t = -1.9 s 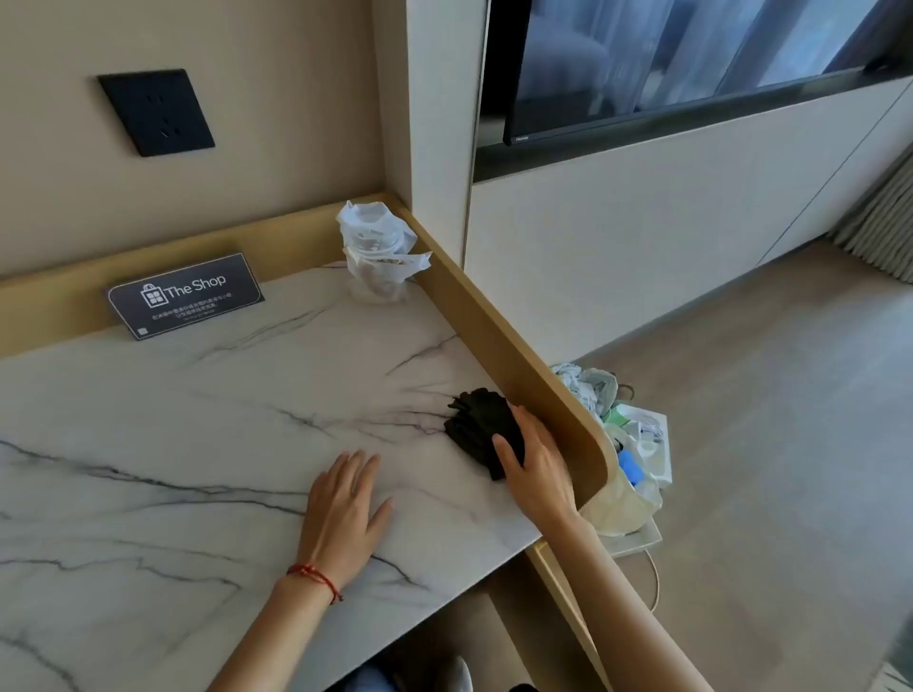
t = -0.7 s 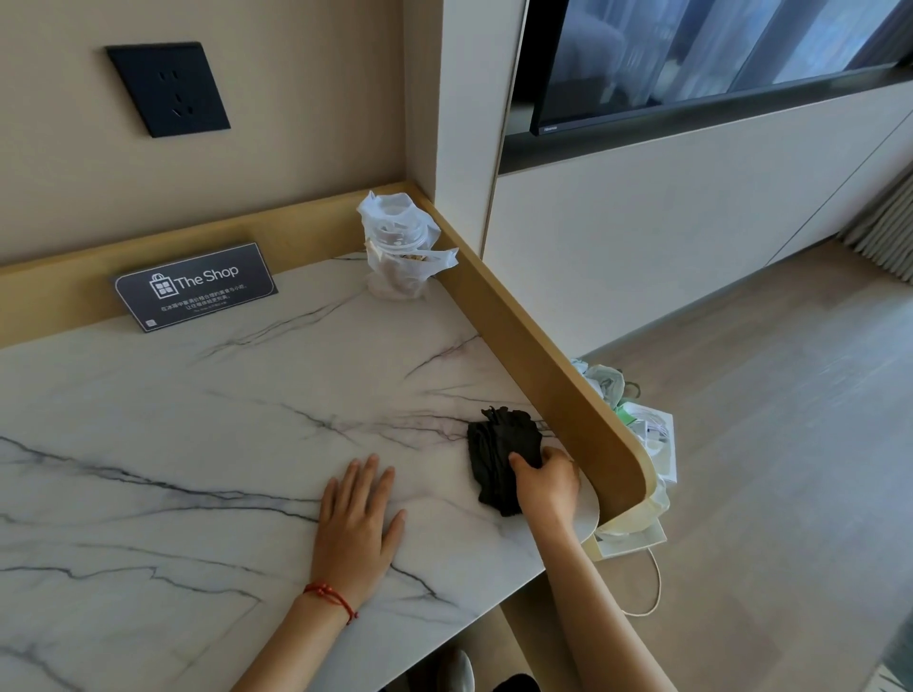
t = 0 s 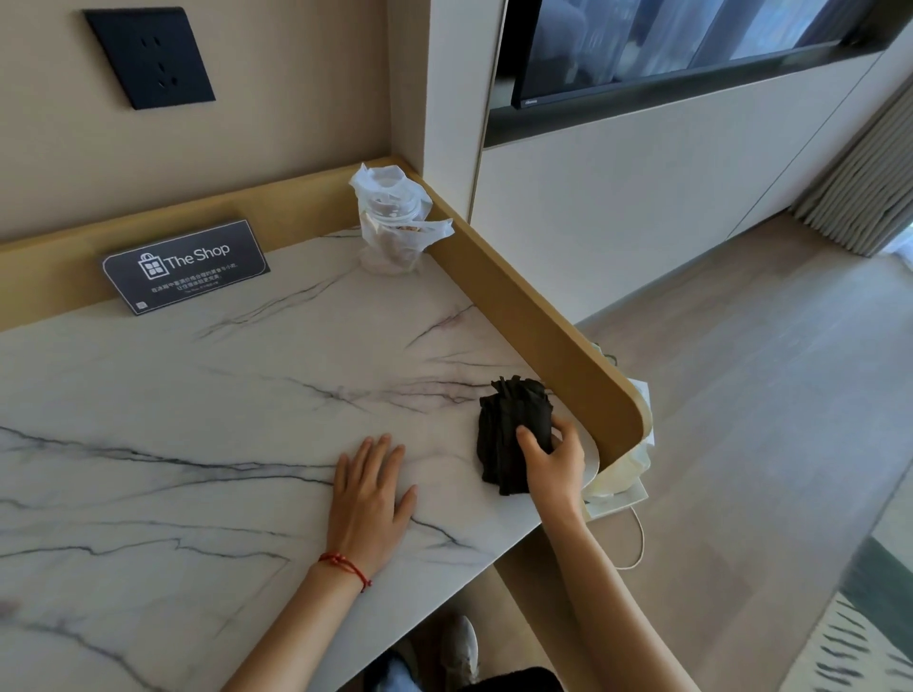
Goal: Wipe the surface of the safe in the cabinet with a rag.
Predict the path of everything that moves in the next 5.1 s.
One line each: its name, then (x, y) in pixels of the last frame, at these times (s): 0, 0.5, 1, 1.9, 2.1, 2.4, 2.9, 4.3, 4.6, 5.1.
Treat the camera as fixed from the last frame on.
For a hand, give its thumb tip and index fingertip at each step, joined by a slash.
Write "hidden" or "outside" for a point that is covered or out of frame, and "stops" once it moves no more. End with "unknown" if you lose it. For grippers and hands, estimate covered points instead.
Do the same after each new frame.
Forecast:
dark folded rag: (514, 434) (541, 521) (604, 684) (480, 688) (459, 664) (439, 622) (401, 587) (394, 551) (392, 554) (381, 556)
left hand: (412, 490)/(398, 473) (430, 554)/(402, 537) outside outside outside/(345, 671) (360, 663)/(342, 637) (347, 628)/(339, 612) (328, 625)/(321, 615) stops
right hand: (521, 424)/(537, 414) (541, 511)/(554, 492) (606, 671)/(610, 646) (481, 682)/(490, 662) (460, 665)/(467, 644) (436, 618)/(444, 611) (400, 585)/(405, 580) (396, 556)/(416, 542) (393, 561)/(414, 543) (384, 564)/(403, 539)

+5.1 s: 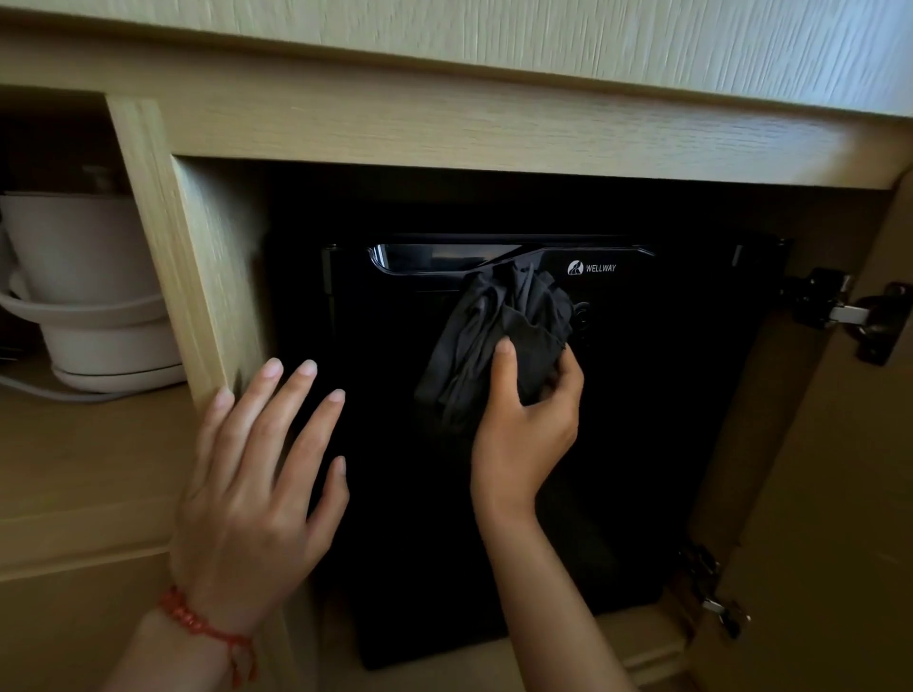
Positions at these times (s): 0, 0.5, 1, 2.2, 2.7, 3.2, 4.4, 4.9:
dark folded rag: (499, 342) (492, 340) (490, 334) (547, 357) (544, 357) (660, 379) (653, 483) (565, 408)
left hand: (328, 435)/(325, 377) (329, 436)/(327, 376) (331, 434)/(328, 378) (332, 436)/(329, 379) (327, 438)/(324, 381) (367, 450)/(366, 389) (435, 484)/(424, 414) (429, 489)/(425, 420)
right hand: (504, 338)/(554, 331) (506, 347)/(547, 327) (438, 336)/(540, 326) (510, 362)/(581, 342) (510, 368)/(586, 339) (636, 368)/(690, 378) (635, 474)/(686, 482) (545, 421)/(607, 388)

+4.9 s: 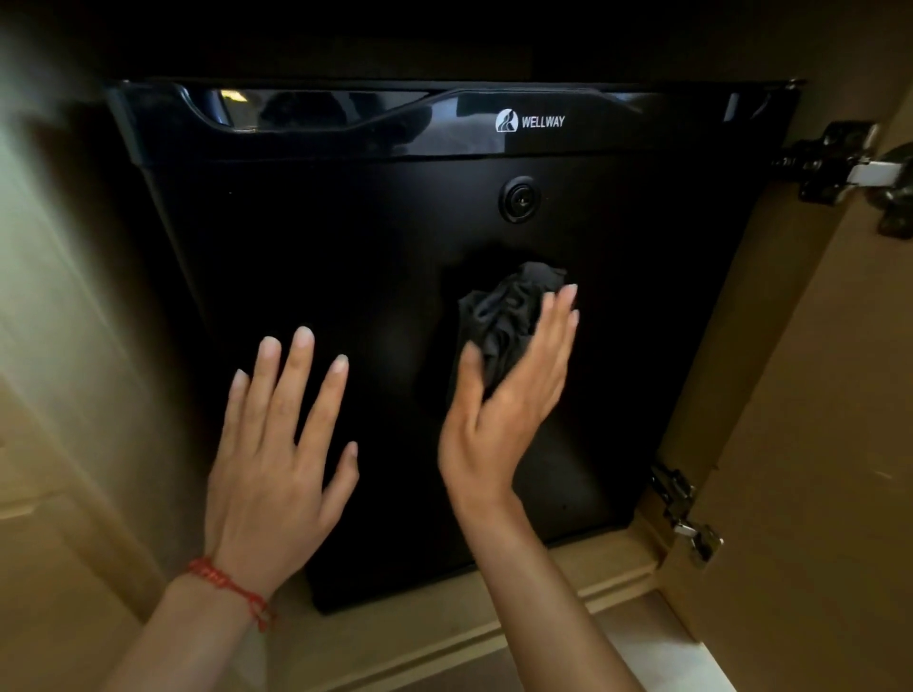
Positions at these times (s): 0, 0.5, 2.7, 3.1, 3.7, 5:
dark folded rag: (505, 321) (616, 388) hidden hidden (510, 500) (463, 445)
left hand: (348, 430)/(333, 348) (343, 432)/(331, 350) (337, 481)/(320, 402) (338, 480)/(322, 402) (341, 484)/(326, 402) (335, 494)/(321, 406)
right hand: (479, 339)/(558, 293) (593, 394)/(649, 387) unknown

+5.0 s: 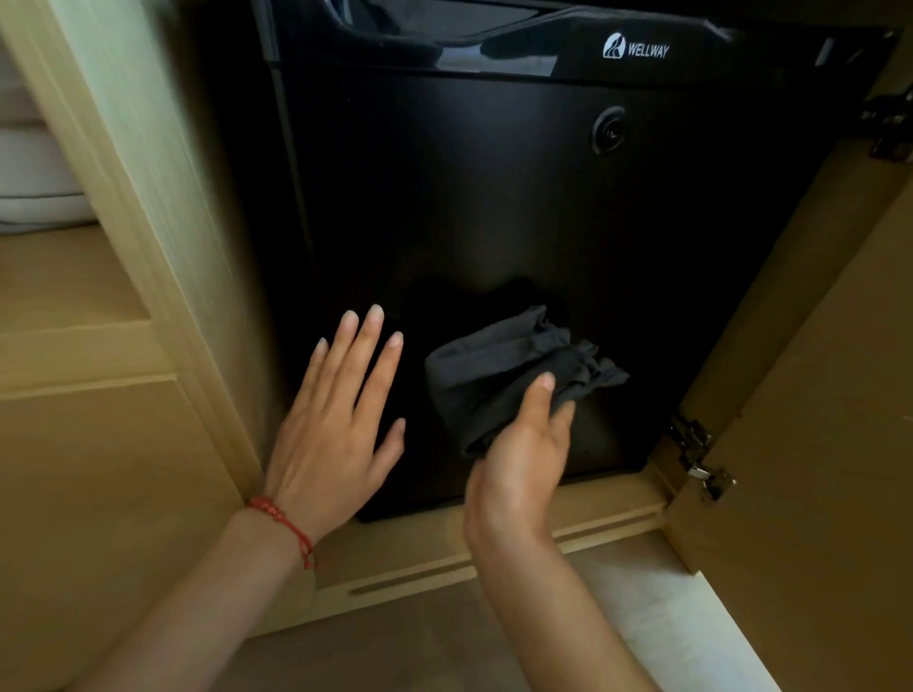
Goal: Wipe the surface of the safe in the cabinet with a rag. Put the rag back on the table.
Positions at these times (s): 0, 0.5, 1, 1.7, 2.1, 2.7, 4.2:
dark folded rag: (514, 375) (581, 439) (597, 552) (814, 560) hidden hidden hidden
left hand: (400, 407)/(390, 327) (435, 451)/(420, 368) (470, 579)/(440, 493) (551, 592)/(498, 440) unknown
right hand: (543, 377)/(564, 380) (625, 417)/(591, 404) (620, 515)/(586, 508) (795, 471)/(774, 491) unknown

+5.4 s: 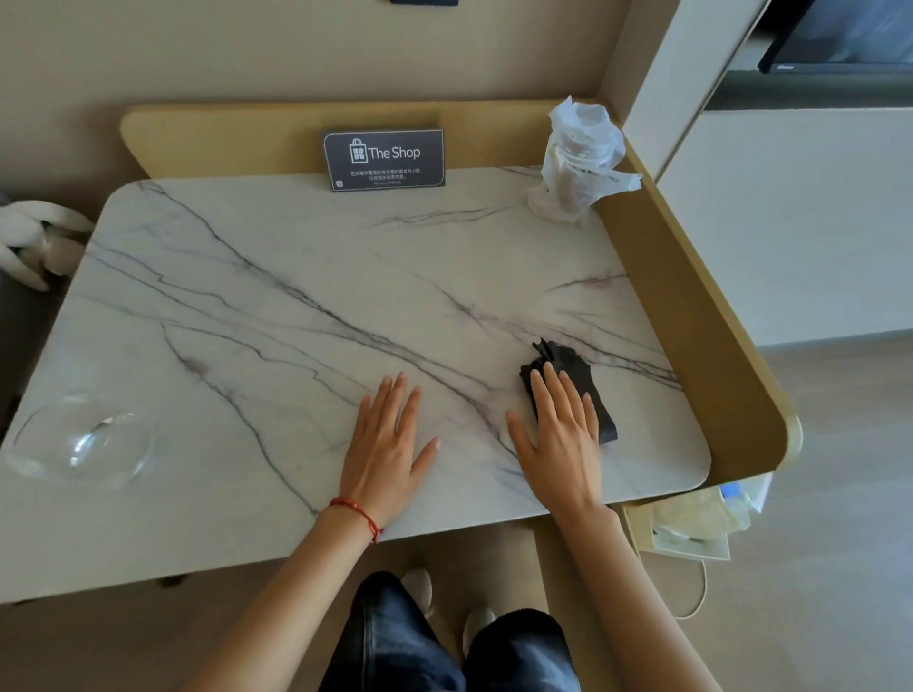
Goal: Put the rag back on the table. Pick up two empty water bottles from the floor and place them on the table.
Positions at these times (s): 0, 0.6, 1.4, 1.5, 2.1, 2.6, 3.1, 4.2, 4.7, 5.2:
left hand: (435, 437)/(411, 397) (387, 616)/(341, 569) outside outside outside outside outside outside outside outside
right hand: (509, 409)/(535, 365) (483, 557)/(486, 491) outside outside outside outside outside outside outside outside

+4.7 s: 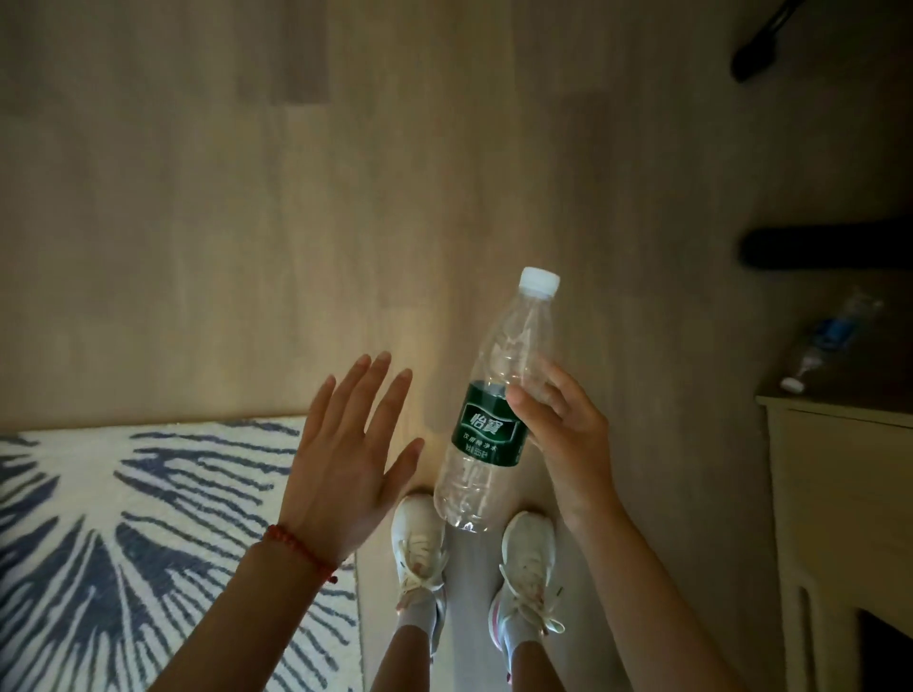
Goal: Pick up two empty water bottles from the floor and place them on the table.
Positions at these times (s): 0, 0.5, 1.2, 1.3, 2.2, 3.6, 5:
green-label plastic water bottle: (496, 404) (834, 381) hidden hidden hidden (881, 333) (697, 313)
blue-label plastic water bottle: (830, 340) (830, 340) (830, 340) (830, 340) (830, 340) (830, 340) (804, 329)

